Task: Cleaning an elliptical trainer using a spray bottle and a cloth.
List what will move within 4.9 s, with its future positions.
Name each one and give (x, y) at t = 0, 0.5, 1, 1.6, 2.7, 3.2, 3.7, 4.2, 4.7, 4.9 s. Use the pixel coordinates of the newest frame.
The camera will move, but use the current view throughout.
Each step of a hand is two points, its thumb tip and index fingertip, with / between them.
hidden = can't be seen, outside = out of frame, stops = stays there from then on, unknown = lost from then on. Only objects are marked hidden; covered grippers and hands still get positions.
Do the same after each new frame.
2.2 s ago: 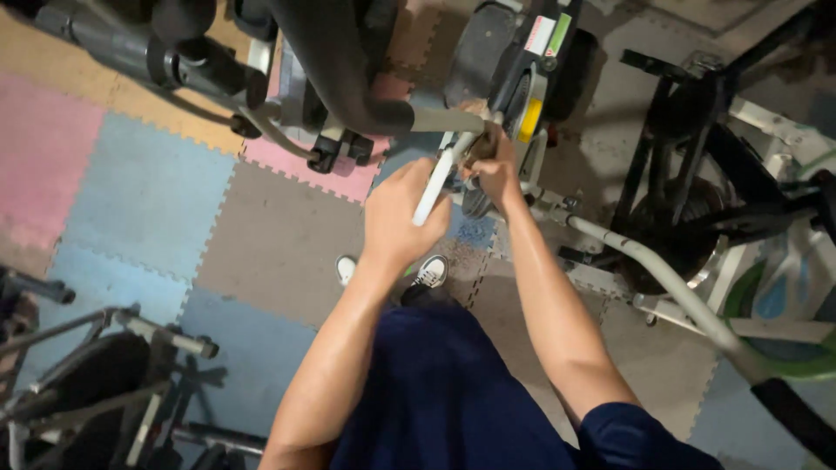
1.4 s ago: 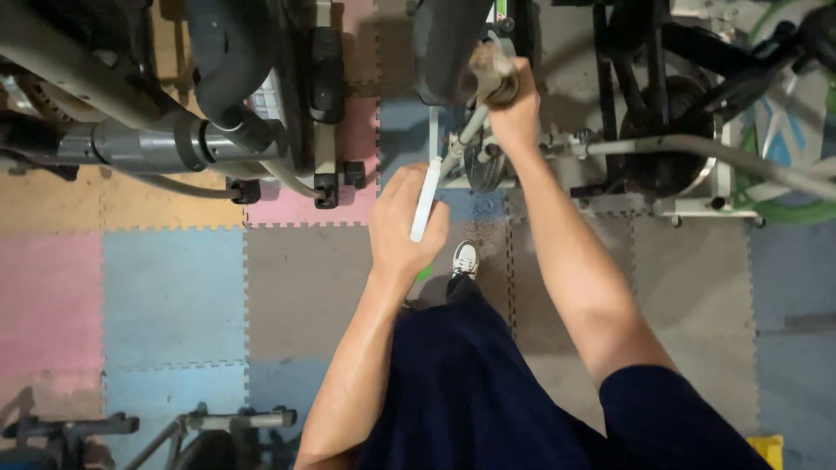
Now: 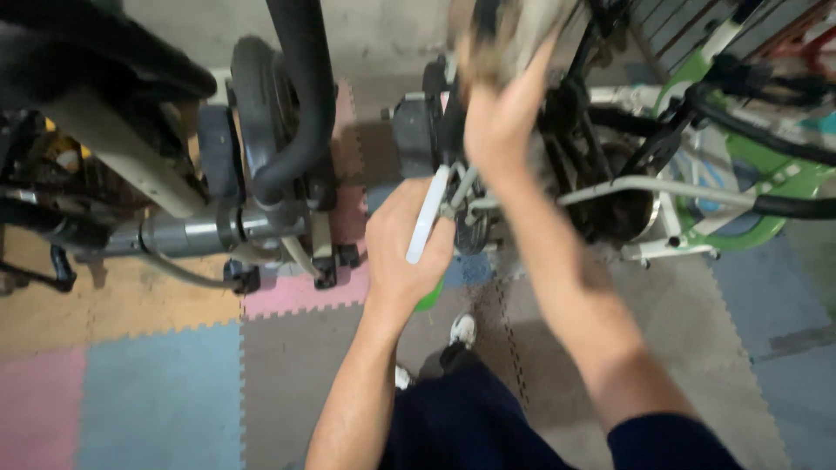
green spray bottle with white trigger head: (426, 235) (406, 233) (399, 250) (431, 261) (434, 296) (428, 307) (427, 299) stops
brown cleaning cloth: (507, 39) (519, 44) (465, 132) (473, 150) (443, 219) (426, 241) (435, 229) (425, 261) (448, 246) (424, 256)
left hand: (438, 216)/(443, 188) (421, 210)/(425, 181) (416, 227)/(416, 198) (440, 252)/(436, 232) (444, 293)/(438, 285) (436, 305)/(431, 303) (435, 298)/(430, 292) (430, 292)/(423, 286) (437, 289)/(432, 286) (436, 289)/(433, 288)
right hand: (472, 63)/(529, 21) (523, 102)/(505, 44) (460, 152)/(465, 133) (469, 178)/(456, 163) (444, 239)/(433, 233) (436, 255)/(426, 253) (440, 246)/(427, 241) (436, 270)/(423, 269) (445, 262)/(446, 251) (428, 264)/(427, 253)

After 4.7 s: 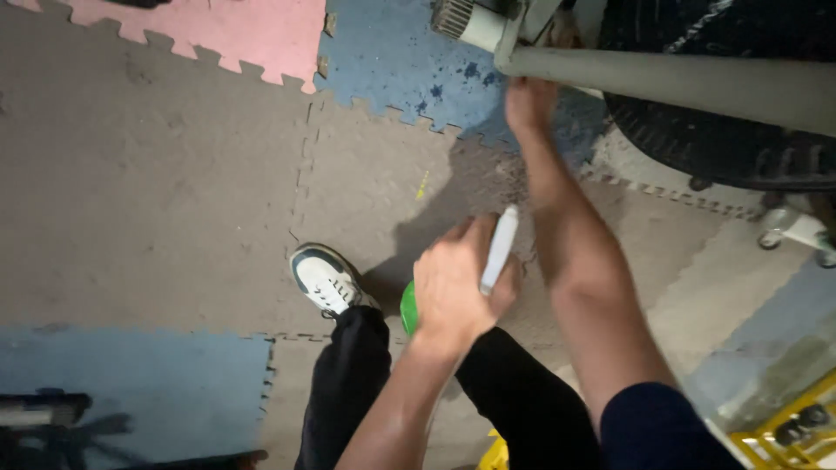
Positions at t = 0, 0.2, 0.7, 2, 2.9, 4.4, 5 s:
green spray bottle with white trigger head: (470, 268) (466, 258) (472, 252) (556, 230) (422, 171) stops
brown cleaning cloth: (555, 33) (483, 26) (488, 13) (522, 171) (536, 174) (731, 43) (700, 32)
black perforated elliptical flywheel: (731, 78) (731, 78) (731, 78) (731, 78) (731, 78) (779, 36) (788, 28)
left hand: (510, 260)/(496, 232) (502, 251)/(492, 226) (504, 248)/(496, 209) (583, 246)/(593, 189) (519, 170)/(477, 124) (775, 66)/(793, 20) (726, 68)/(752, 22)
right hand: (516, 71)/(538, 44) (479, 56)/(497, 21) (472, 64)/(485, 30) (489, 250)/(480, 234) (583, 185)/(573, 171) (768, 200)/(794, 169) (681, 186)/(719, 148)

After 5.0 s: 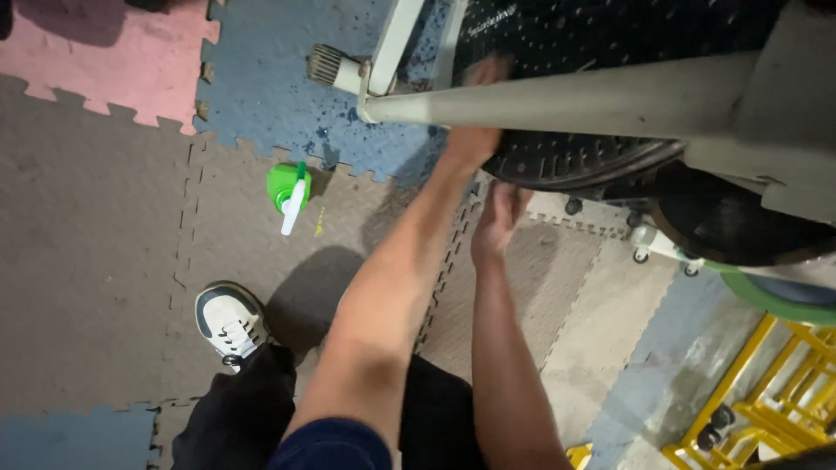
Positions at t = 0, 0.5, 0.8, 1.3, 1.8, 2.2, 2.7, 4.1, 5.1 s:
brown cleaning cloth: (489, 70) (531, 57) (505, 58) (581, 48) (672, 35) (490, 61) (622, 153) (653, 74) (632, 59)
black perforated elliptical flywheel: (588, 81) (581, 77) (576, 70) (566, 75) (571, 76) (579, 77) (575, 78) (569, 77) (566, 93)
left hand: (512, 96)/(520, 64) (519, 122)/(527, 106) (520, 81)/(525, 54) (523, 138)/(529, 120) (516, 81)/(521, 57) (510, 85)/(514, 62) (592, 175)/(621, 165) (644, 156)/(655, 138) (620, 109)/(639, 63)
right hand: (507, 190)/(533, 161) (486, 202)/(491, 199) (602, 181)/(642, 148) (596, 183)/(590, 148) (596, 192)/(590, 148) (594, 187)/(590, 148) (577, 195)/(542, 163) (604, 199)/(593, 157) (609, 197)/(625, 150)

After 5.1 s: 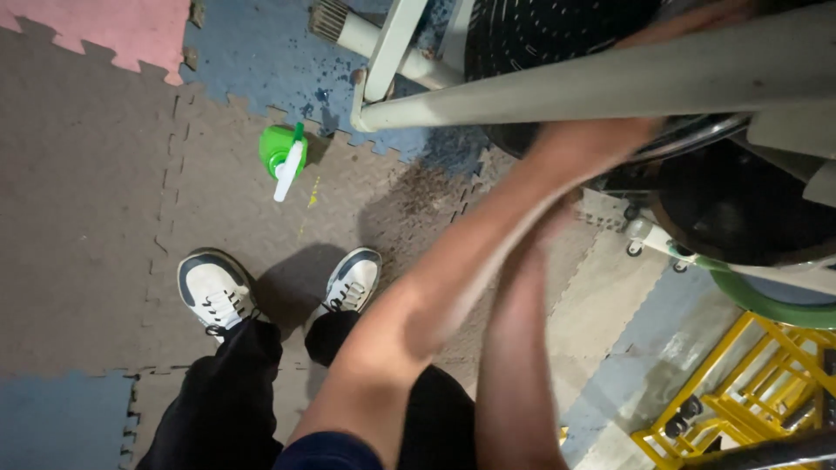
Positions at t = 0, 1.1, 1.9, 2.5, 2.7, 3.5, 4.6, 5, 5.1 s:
brown cleaning cloth: (686, 23) (561, 10) (634, 69) (707, 129) (737, 120) (522, 32) (642, 48) (450, 157) (426, 168)
black perforated elliptical flywheel: (607, 59) (611, 54) (593, 55) (587, 55) (582, 59) (596, 70) (584, 72) outside outside
left hand: (664, 82)/(693, 30) (580, 6)/outside (661, 145)/(693, 124) (646, 154)/(698, 136) (729, 108)/(741, 70) (537, 15)/(530, 7) (599, 114)/(609, 93) (452, 162)/(458, 145) (429, 179)/(431, 162)
right hand: (643, 182)/(661, 131) (599, 183)/(588, 130) (547, 171)/(575, 153) (599, 181)/(597, 138) (573, 181)/(570, 147) (547, 186)/(588, 152) (548, 160)/(558, 139) (546, 184)/(554, 156) (497, 189)/(515, 165)

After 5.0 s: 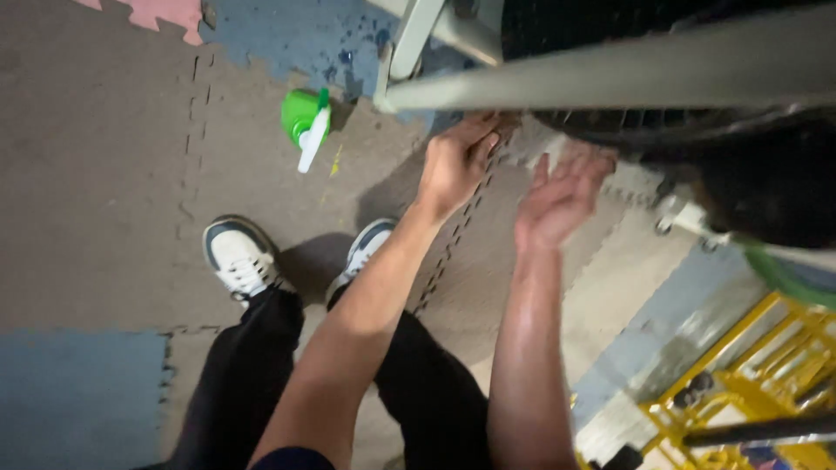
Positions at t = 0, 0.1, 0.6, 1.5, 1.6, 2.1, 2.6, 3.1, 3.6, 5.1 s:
green spray bottle with white trigger head: (307, 123) (307, 123) (307, 123) outside outside hidden hidden hidden hidden hidden
brown cleaning cloth: (491, 133) (466, 144) (276, 219) hidden hidden hidden hidden hidden hidden hidden
left hand: (494, 139)/(501, 121) (468, 156)/(471, 137) (279, 236)/(262, 213) unknown
right hand: (594, 167)/(603, 137) (540, 170)/(560, 144) (296, 139)/(319, 127) unknown

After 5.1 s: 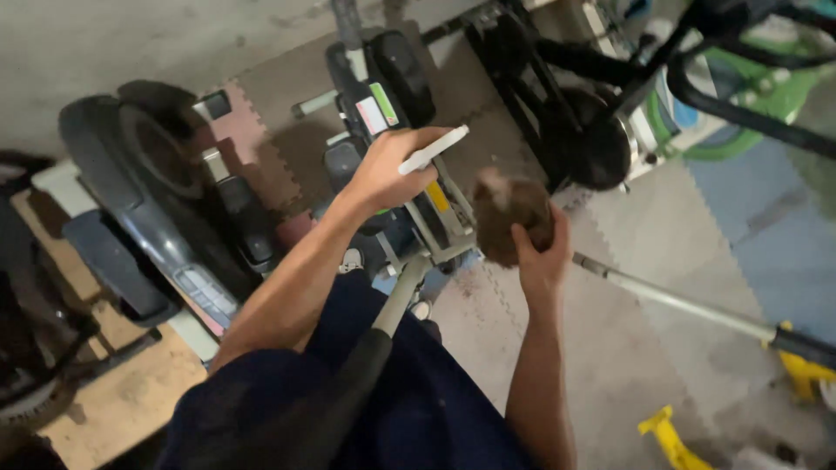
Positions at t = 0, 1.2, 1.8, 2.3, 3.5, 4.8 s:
green spray bottle with white trigger head: (418, 157) (456, 165) (436, 134) (416, 113) (414, 99) (453, 106)
brown cleaning cloth: (511, 217) (496, 221) (484, 194) (470, 178) (481, 175) (497, 209)
left hand: (426, 171)/(450, 128) (476, 184)/(526, 162) (450, 153)/(498, 129) (432, 131)/(479, 112) (438, 124)/(469, 107) (447, 119)/(489, 120)
right hand: (518, 226)/(542, 204) (507, 205)/(525, 189) (494, 187)/(506, 170) (484, 170)/(492, 160) (490, 173)/(504, 163) (507, 208)/(522, 207)

